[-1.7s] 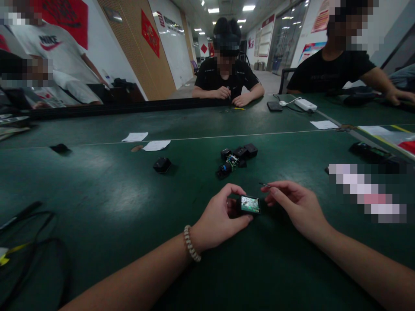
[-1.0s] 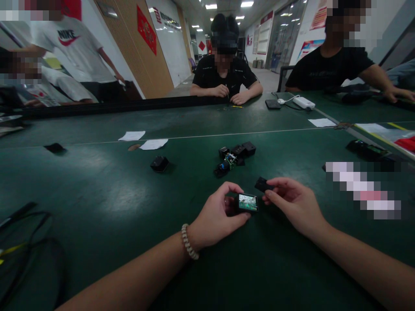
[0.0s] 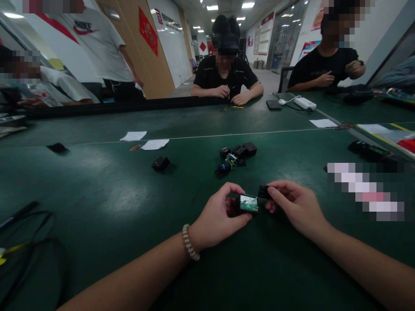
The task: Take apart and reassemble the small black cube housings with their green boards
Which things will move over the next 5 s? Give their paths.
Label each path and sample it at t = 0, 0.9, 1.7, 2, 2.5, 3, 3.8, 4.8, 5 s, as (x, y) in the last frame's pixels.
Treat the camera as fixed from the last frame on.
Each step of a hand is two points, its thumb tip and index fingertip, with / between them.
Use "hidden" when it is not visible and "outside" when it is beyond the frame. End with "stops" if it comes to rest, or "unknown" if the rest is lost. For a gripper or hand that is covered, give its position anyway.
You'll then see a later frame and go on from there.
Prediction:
black housing lid: (264, 192) (260, 197) (256, 198) (253, 204) (251, 204) stops
right hand: (266, 189)/(264, 189) (263, 207)/(262, 196) (265, 208)/(258, 201) (265, 212)/(254, 206) (262, 213)/(254, 211) (262, 214)/(253, 210) (262, 213)/(250, 210) stops

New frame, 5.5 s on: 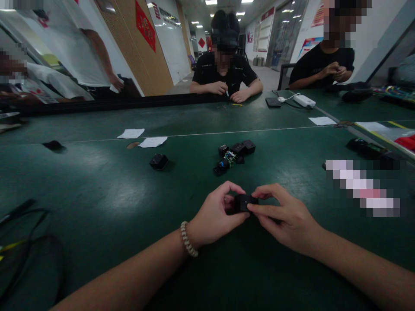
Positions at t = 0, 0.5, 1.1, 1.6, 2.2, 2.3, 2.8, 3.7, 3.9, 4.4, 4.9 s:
black cube housing with green board: (244, 204) (244, 204) (242, 204) (241, 203) (240, 202) (241, 202) (245, 201) (249, 198) stops
black housing lid: (246, 202) (245, 201) (244, 202) (242, 202) (242, 200) (242, 200) (246, 199) (250, 194) (249, 195) (252, 191) (252, 191)
left hand: (251, 219)/(244, 197) (251, 219)/(244, 197) (251, 219)/(244, 196) (251, 219)/(244, 196) (250, 216)/(243, 195) (251, 217)/(243, 195) (252, 216)/(244, 193) (251, 211)/(243, 194) (252, 209)/(243, 195) (252, 214)/(243, 193) (248, 209)/(245, 191)
right hand: (260, 210)/(245, 208) (259, 212)/(245, 207) (259, 213)/(244, 208) (258, 213)/(244, 208) (259, 212)/(243, 205) (259, 213)/(244, 208) (260, 214)/(251, 201) (259, 210)/(258, 194) (260, 209)/(257, 197) (261, 211)/(257, 194) (260, 211)/(258, 193)

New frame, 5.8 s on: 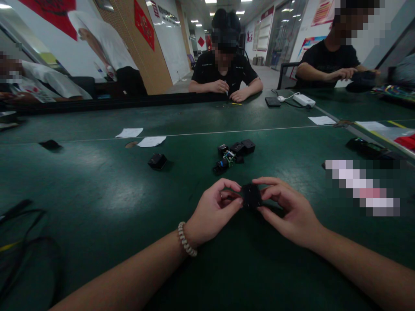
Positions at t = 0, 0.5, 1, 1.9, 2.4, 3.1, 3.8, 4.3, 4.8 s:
left hand: (244, 203)/(240, 191) (246, 207)/(245, 195) (248, 206)/(244, 193) (250, 211)/(246, 190) (245, 212)/(244, 193) (249, 207)/(246, 186) (244, 199)/(243, 190) (248, 209)/(247, 189) (250, 212)/(250, 191)
right hand: (261, 208)/(262, 203) (260, 208)/(266, 195) (258, 209)/(261, 186) (258, 205)/(257, 200) (258, 210)/(256, 189) (259, 205)/(257, 188) (259, 208)/(257, 187) (259, 207)/(255, 188) (255, 212)/(255, 190)

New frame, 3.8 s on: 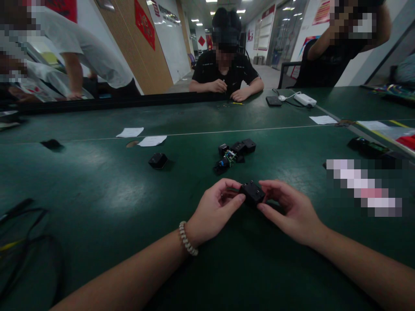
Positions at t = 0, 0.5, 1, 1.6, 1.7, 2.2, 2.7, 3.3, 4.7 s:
black cube housing with green board: (252, 194) (253, 195) (256, 197) (253, 195) (254, 196) (258, 201) (254, 197) (251, 197) (252, 200)
left hand: (245, 198)/(244, 190) (248, 209)/(248, 188) (250, 212)/(250, 190) (245, 198)/(249, 192) (243, 196)/(250, 192) (251, 208)/(252, 193) (250, 211)/(249, 190) (249, 209)/(247, 188) (249, 207)/(248, 197)
right hand: (260, 207)/(258, 186) (260, 207)/(256, 187) (256, 211)/(256, 190) (262, 201)/(264, 200) (262, 202)/(265, 203) (263, 198)/(269, 198) (260, 206)/(260, 188) (259, 209)/(257, 192) (262, 206)/(259, 187)

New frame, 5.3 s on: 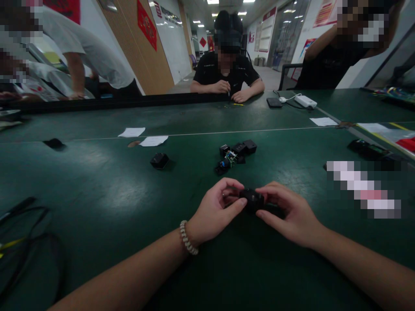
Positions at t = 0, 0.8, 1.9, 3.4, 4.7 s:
black cube housing with green board: (252, 200) (250, 199) (205, 169) hidden (148, 162)
black housing lid: (252, 196) (251, 194) (205, 167) hidden (148, 158)
empty black cube housing: (241, 149) (241, 149) (241, 149) (241, 149) (247, 178)
left hand: (247, 203)/(244, 190) (247, 211)/(250, 197) (218, 172)/(213, 163) (169, 157)/(163, 152) (246, 189)/(249, 169)
right hand: (260, 212)/(255, 195) (259, 212)/(255, 188) (260, 211)/(255, 199) (262, 210)/(254, 205) (262, 203)/(259, 199)

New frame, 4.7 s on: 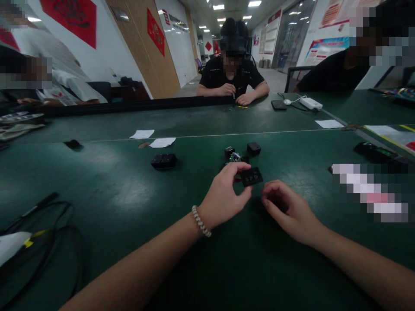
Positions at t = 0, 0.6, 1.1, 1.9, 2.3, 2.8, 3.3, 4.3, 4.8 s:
empty black cube housing: (251, 177) (254, 203) (255, 203) (254, 199) (256, 195) (257, 199) (257, 200) (257, 197) (256, 196)
left hand: (250, 188)/(253, 169) (251, 210)/(249, 194) (254, 217)/(252, 194) (255, 215)/(250, 190) (255, 210)/(253, 197) (254, 199)/(250, 205) (254, 210)/(253, 194) (252, 209)/(249, 195) (252, 207)/(250, 194)
right hand: (265, 202)/(263, 197) (262, 214)/(253, 193) (264, 215)/(256, 194) (264, 210)/(261, 189) (266, 207)/(261, 192) (266, 210)/(260, 191) (268, 200)/(263, 199) (266, 210)/(264, 198) (263, 214)/(258, 192)

